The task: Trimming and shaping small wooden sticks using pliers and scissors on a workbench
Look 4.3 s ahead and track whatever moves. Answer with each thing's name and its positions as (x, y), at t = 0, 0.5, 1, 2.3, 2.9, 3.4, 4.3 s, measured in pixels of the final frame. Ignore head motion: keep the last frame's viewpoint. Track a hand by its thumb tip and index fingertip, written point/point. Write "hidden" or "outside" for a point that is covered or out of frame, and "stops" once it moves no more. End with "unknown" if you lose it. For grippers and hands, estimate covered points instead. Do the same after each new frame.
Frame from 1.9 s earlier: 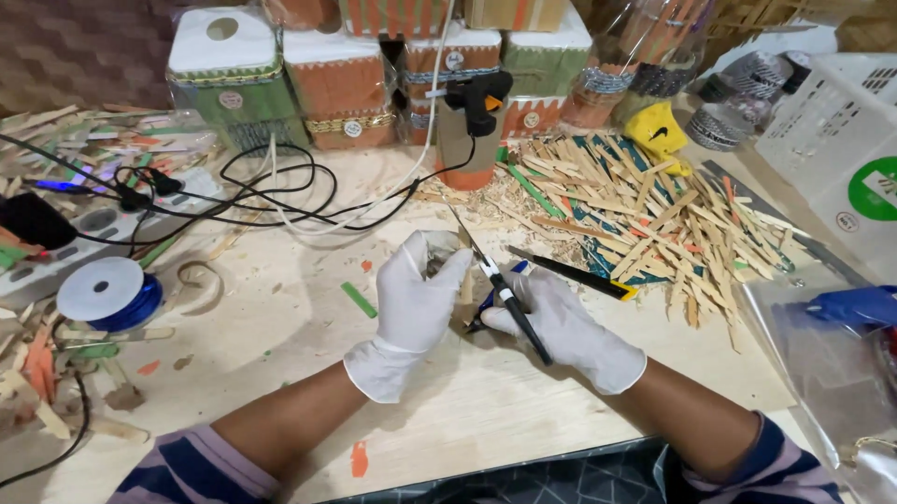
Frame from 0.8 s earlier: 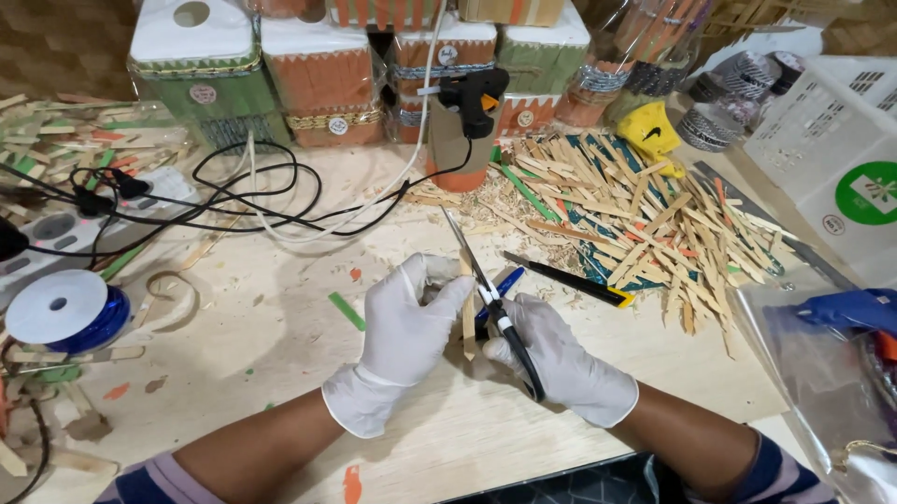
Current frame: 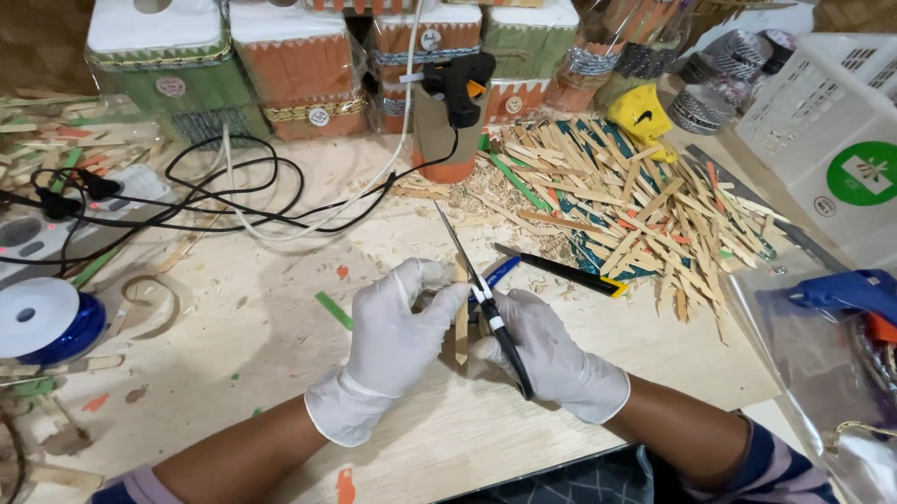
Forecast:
black and white scissors: (485, 298) (503, 271) (507, 271) (488, 306) stops
pointed wooden craft stick: (461, 316) (439, 295) (414, 263) (468, 313) (471, 322) stops
left hand: (457, 287)/(450, 280) (449, 272)/(454, 270) (405, 245)/(435, 257) (471, 291)/(458, 291) (472, 294)/(461, 288) (471, 294)/(462, 293) (476, 304)/(470, 307)
right hand: (454, 359)/(478, 350) (474, 296)/(493, 316) (477, 312)/(496, 315) (482, 349)/(482, 349) (479, 353)/(483, 344) (479, 354)/(498, 348) (486, 360)/(457, 320)

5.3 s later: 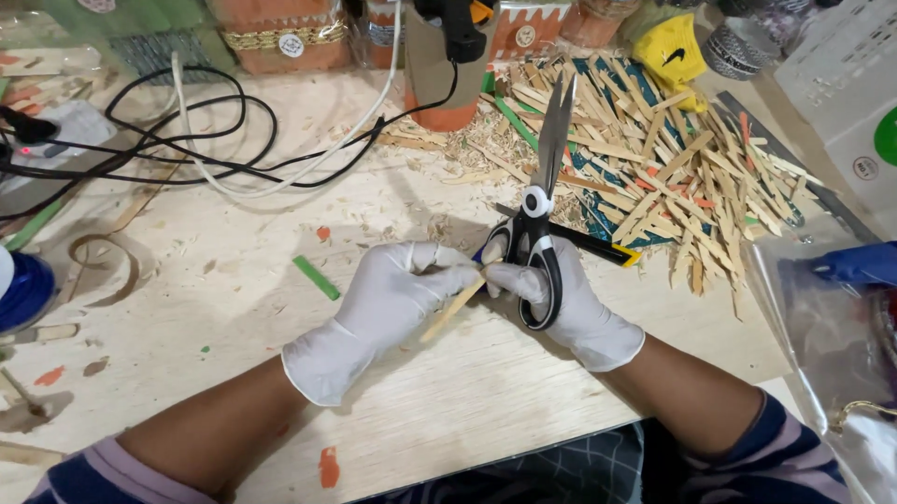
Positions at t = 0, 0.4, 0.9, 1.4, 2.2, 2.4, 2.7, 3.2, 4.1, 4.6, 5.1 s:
black and white scissors: (538, 207) (599, 168) (577, 174) (570, 191) (587, 196) (589, 197) (594, 176) (516, 236) (490, 272) (496, 260) (491, 274)
pointed wooden craft stick: (454, 307) (491, 245) (476, 234) (463, 233) (466, 233) (469, 248) (474, 228) (424, 136) (466, 167) (476, 160) (477, 180)
left hand: (484, 272)/(477, 263) (453, 245)/(457, 243) (435, 243)/(428, 228) (420, 218)/(415, 211) (435, 210)/(435, 235) (440, 246)/(443, 247) (445, 267)/(454, 247) (425, 201)/(421, 188) (465, 254)/(456, 242) (461, 237)/(458, 245) (464, 258)/(458, 274)
right hand: (475, 270)/(478, 262) (531, 218)/(532, 209) (512, 222)/(515, 220) (497, 239)/(503, 233) (515, 236)/(525, 228) (520, 232)/(527, 219) (527, 209)/(530, 200) (469, 295)/(491, 278) (460, 334)/(490, 314) (472, 323)/(484, 306) (457, 336)/(479, 324)

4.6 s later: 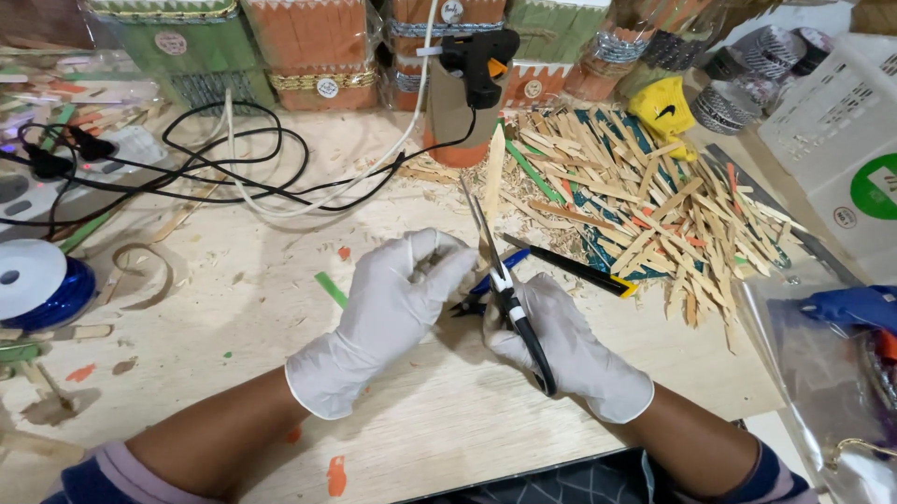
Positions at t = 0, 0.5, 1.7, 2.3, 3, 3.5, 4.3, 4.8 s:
black and white scissors: (503, 283) (499, 294) (501, 299) (496, 294) (502, 299) (501, 303) (498, 300) (504, 292)
pointed wooden craft stick: (492, 189) (491, 207) (491, 206) (484, 207) (494, 219) (493, 221) (445, 177) (491, 229)
left hand: (476, 255)/(473, 263) (478, 275)/(472, 288) (484, 277)/(473, 293) (474, 276)/(471, 285) (479, 284)/(473, 293) (477, 286)/(468, 306) (448, 247)/(440, 263) (472, 292)/(465, 303)
right hand: (479, 341)/(491, 326) (466, 350)/(487, 340) (483, 365)/(495, 344) (479, 355)/(493, 341) (483, 372)/(488, 342) (489, 375)/(494, 344) (473, 366)/(491, 345) (490, 352)/(501, 339)

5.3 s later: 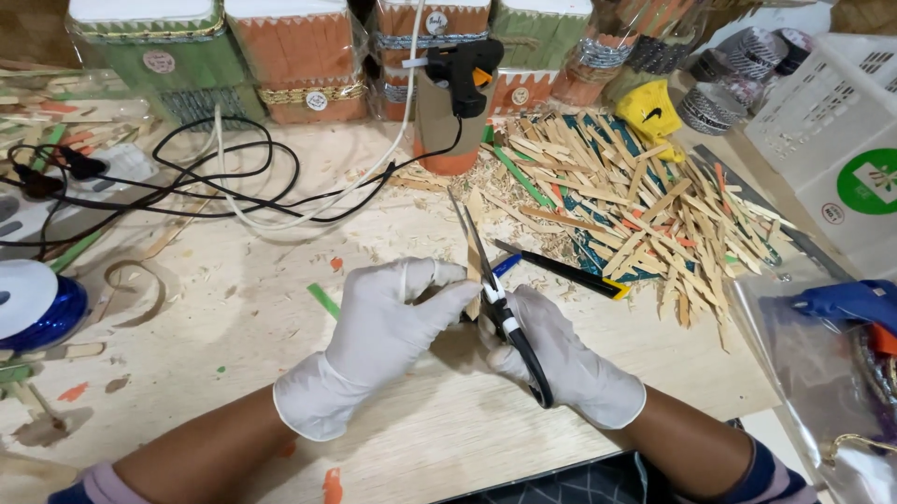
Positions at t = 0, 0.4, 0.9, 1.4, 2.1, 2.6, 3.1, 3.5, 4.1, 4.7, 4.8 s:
pointed wooden craft stick: (474, 252) (479, 253) (473, 250) (478, 250) (475, 257) (468, 259) (464, 254) (470, 266) (472, 270) (467, 262) (464, 258)
left hand: (475, 285)/(471, 290) (466, 291)/(468, 289) (465, 287)/(465, 292) (465, 285)/(460, 296) (464, 288)/(467, 296) (464, 286)/(464, 294) (463, 273)/(464, 271) stops

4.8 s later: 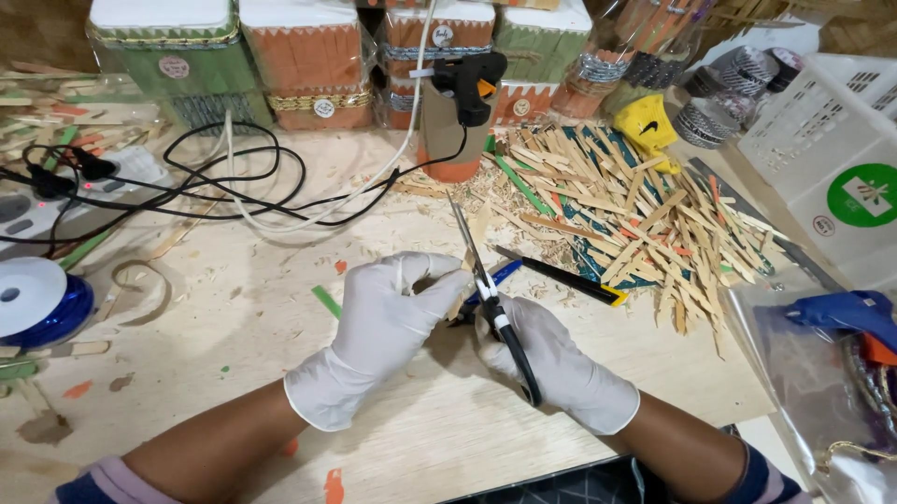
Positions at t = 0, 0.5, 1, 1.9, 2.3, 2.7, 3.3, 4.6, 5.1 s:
pointed wooden craft stick: (468, 262) (474, 262) (472, 296) (465, 308) (470, 313) (470, 311) (456, 304) (458, 313) (463, 315)
left hand: (466, 276)/(465, 271) (465, 283)/(466, 277) (470, 279)/(465, 268) (471, 287)/(469, 285) (476, 289)/(473, 292) (472, 288)/(471, 286) (453, 270)/(454, 284) (471, 285)/(469, 272) (473, 285)/(472, 275)
right hand: (468, 355)/(483, 340) (485, 333)/(490, 318) (481, 354)/(487, 337) (478, 371)/(482, 357) (480, 376)/(487, 350) (486, 369)/(490, 350) (487, 364)/(491, 343) (476, 364)/(488, 348) (486, 375)/(489, 347)

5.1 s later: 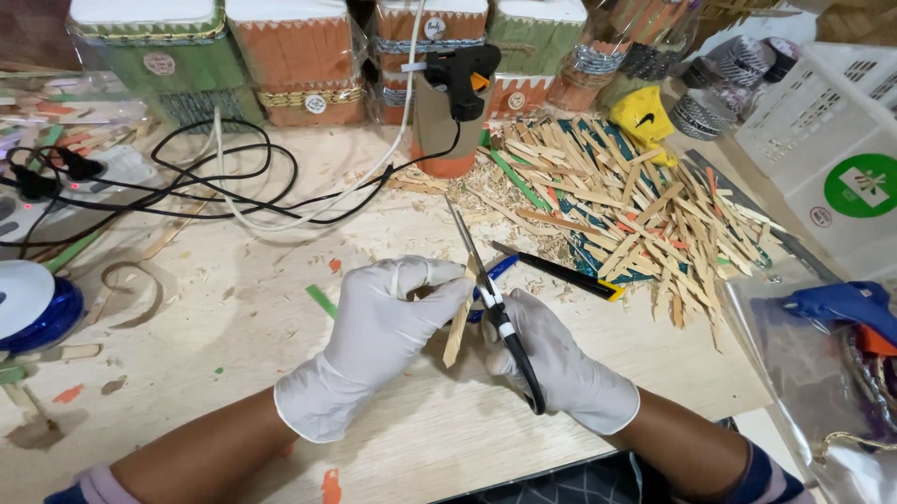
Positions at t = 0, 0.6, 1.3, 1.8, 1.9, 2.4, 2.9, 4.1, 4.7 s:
black and white scissors: (493, 298) (469, 291) (580, 212) stops
pointed wooden craft stick: (460, 314) (403, 229) (406, 267) (420, 265) (423, 258) (425, 261) (430, 264) (428, 277) (454, 293)
blue-handled cutting pliers: (499, 272) (499, 272) (499, 272) (474, 282) (470, 248) (444, 266) (444, 269) (472, 250) (467, 266)
left hand: (470, 283)/(469, 272) (404, 236)/(409, 232) (420, 265)/(418, 244) (426, 268)/(425, 246) (421, 270)/(416, 254) (431, 276)/(428, 265) (436, 282)/(433, 267) (435, 293)/(438, 284) (470, 314)/(469, 300)
right hand: (484, 374)/(487, 345) (462, 348)/(488, 319) (596, 236)/(628, 216) (472, 304)/(473, 261) (471, 271)/(464, 237) (456, 294)/(455, 261) (453, 297)/(455, 271) (485, 269)/(486, 233) (449, 295)/(457, 288)

